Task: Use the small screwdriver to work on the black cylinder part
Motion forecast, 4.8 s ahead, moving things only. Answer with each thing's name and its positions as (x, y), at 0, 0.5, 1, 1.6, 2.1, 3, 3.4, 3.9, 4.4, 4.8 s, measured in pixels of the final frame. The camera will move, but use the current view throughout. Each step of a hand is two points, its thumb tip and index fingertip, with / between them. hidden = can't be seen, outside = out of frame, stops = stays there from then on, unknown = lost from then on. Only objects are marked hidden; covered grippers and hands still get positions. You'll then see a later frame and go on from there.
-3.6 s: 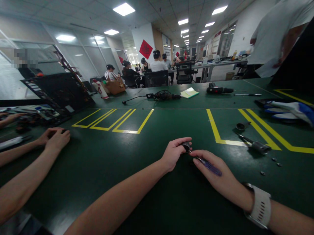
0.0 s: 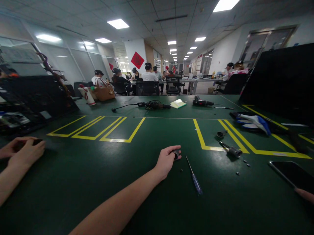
small purple-handled screwdriver: (194, 178) (194, 178) (194, 178) (194, 177) (193, 184) (202, 164) (205, 162) (207, 161) (204, 164) (202, 165)
black cylinder part: (176, 155) (176, 155) (176, 154) (177, 154) (181, 157) (185, 150) (180, 151) (178, 149) (179, 150) (180, 152)
left hand: (176, 153)/(182, 147) (176, 154)/(182, 146) (176, 153)/(182, 146) (178, 155)/(182, 146) (180, 160)/(189, 151) (186, 166)/(198, 158) (179, 152)/(182, 144) (175, 147)/(177, 142) (176, 149)/(179, 143) (179, 150)/(181, 144)

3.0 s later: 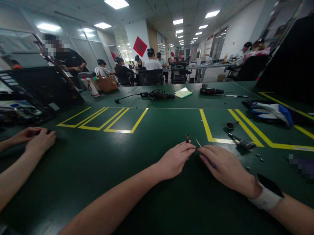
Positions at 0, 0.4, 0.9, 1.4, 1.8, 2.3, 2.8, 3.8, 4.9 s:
small purple-handled screwdriver: (207, 157) (211, 154) (213, 154) (209, 157) (206, 158) (207, 162) (205, 164) (204, 169) (209, 152)
black cylinder part: (188, 142) (183, 143) (180, 140) (182, 142) (183, 144) (182, 144) (182, 146) (184, 147) (182, 144)
left hand: (189, 159)/(202, 151) (182, 144)/(185, 136) (177, 139)/(180, 133) (179, 140)/(183, 134) (181, 142)/(185, 136) (184, 146)/(184, 136) (184, 147)/(185, 139) (184, 150)/(187, 140) (183, 147)/(185, 137)
right hand: (203, 157)/(197, 152) (204, 154)/(199, 154) (205, 151)/(201, 156) (200, 155)/(196, 158) (197, 156)/(192, 158) (200, 163)/(193, 156) (198, 165)/(190, 158) (198, 168)/(187, 161) (203, 150)/(195, 148)

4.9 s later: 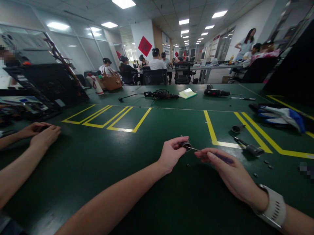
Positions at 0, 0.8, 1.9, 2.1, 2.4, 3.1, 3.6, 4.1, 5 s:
small purple-handled screwdriver: (215, 155) (222, 167) (221, 170) (222, 174) (216, 173) (211, 178) (209, 178) (218, 162) (224, 160)
right hand: (209, 154)/(200, 151) (207, 162)/(206, 171) (207, 164)/(212, 179) (208, 168)/(211, 180) (207, 171)/(203, 173) (202, 175)/(195, 174) (201, 175)/(195, 173) (205, 156)/(204, 168) (214, 155)/(210, 162)

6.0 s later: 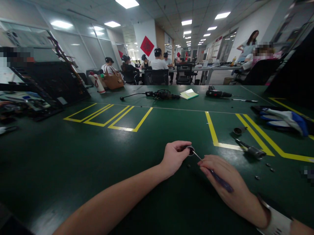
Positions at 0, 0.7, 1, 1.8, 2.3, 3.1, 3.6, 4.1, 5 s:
small purple-handled screwdriver: (216, 176) (223, 169) (218, 165) (221, 161) (218, 169) (215, 175) (216, 176) (216, 176) (214, 178)
black cylinder part: (190, 151) (185, 146) (185, 142) (187, 145) (191, 150) (191, 152) stops
left hand: (190, 150)/(193, 142) (186, 146)/(187, 138) (187, 145)/(185, 135) (188, 148)/(188, 138) (191, 152)/(194, 142) (190, 151)/(196, 145) stops
right hand: (204, 171)/(197, 168) (210, 164)/(207, 174) (206, 158)/(206, 171) (213, 155)/(211, 165) (206, 165)/(203, 169) (204, 173)/(197, 169) (205, 173)/(198, 168) (206, 174)/(198, 170) (205, 175)/(196, 171)

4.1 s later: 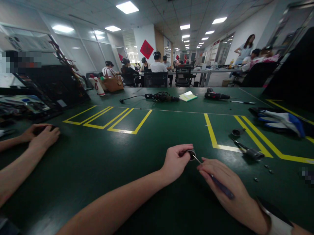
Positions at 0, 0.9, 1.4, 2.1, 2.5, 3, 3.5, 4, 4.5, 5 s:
small purple-handled screwdriver: (214, 179) (213, 181) (213, 180) (213, 178) (243, 170) (234, 182) (239, 212) (226, 197) (225, 196) (225, 190)
black cylinder part: (191, 155) (190, 155) (190, 154) (190, 155) (187, 151) (183, 169) (187, 182) (184, 179) stops
left hand: (190, 154)/(195, 147) (190, 154)/(196, 148) (190, 153)/(195, 147) (191, 154)/(195, 149) (191, 161)/(192, 144) (202, 178)/(190, 167) (197, 179)/(190, 184) (195, 175)/(187, 181) (190, 170)/(186, 177) (194, 174)/(187, 179)
right hand: (205, 176)/(197, 173) (204, 178)/(195, 174) (203, 178)/(196, 174) (204, 175)/(196, 172) (234, 165)/(224, 163) (226, 168)/(226, 187) (217, 196)/(221, 215) (212, 185)/(211, 206) (210, 183)/(206, 200) (211, 176)/(209, 195)

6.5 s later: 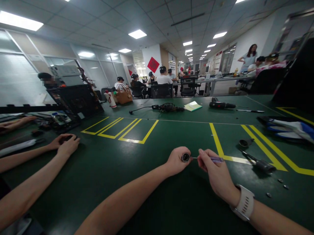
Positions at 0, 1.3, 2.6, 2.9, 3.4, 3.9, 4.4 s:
right hand: (199, 151)/(200, 162) (200, 149)/(201, 160) (202, 149)/(203, 162) (203, 151)/(203, 163) (199, 149)/(201, 162) (197, 151)/(200, 165) (202, 146)/(202, 156)

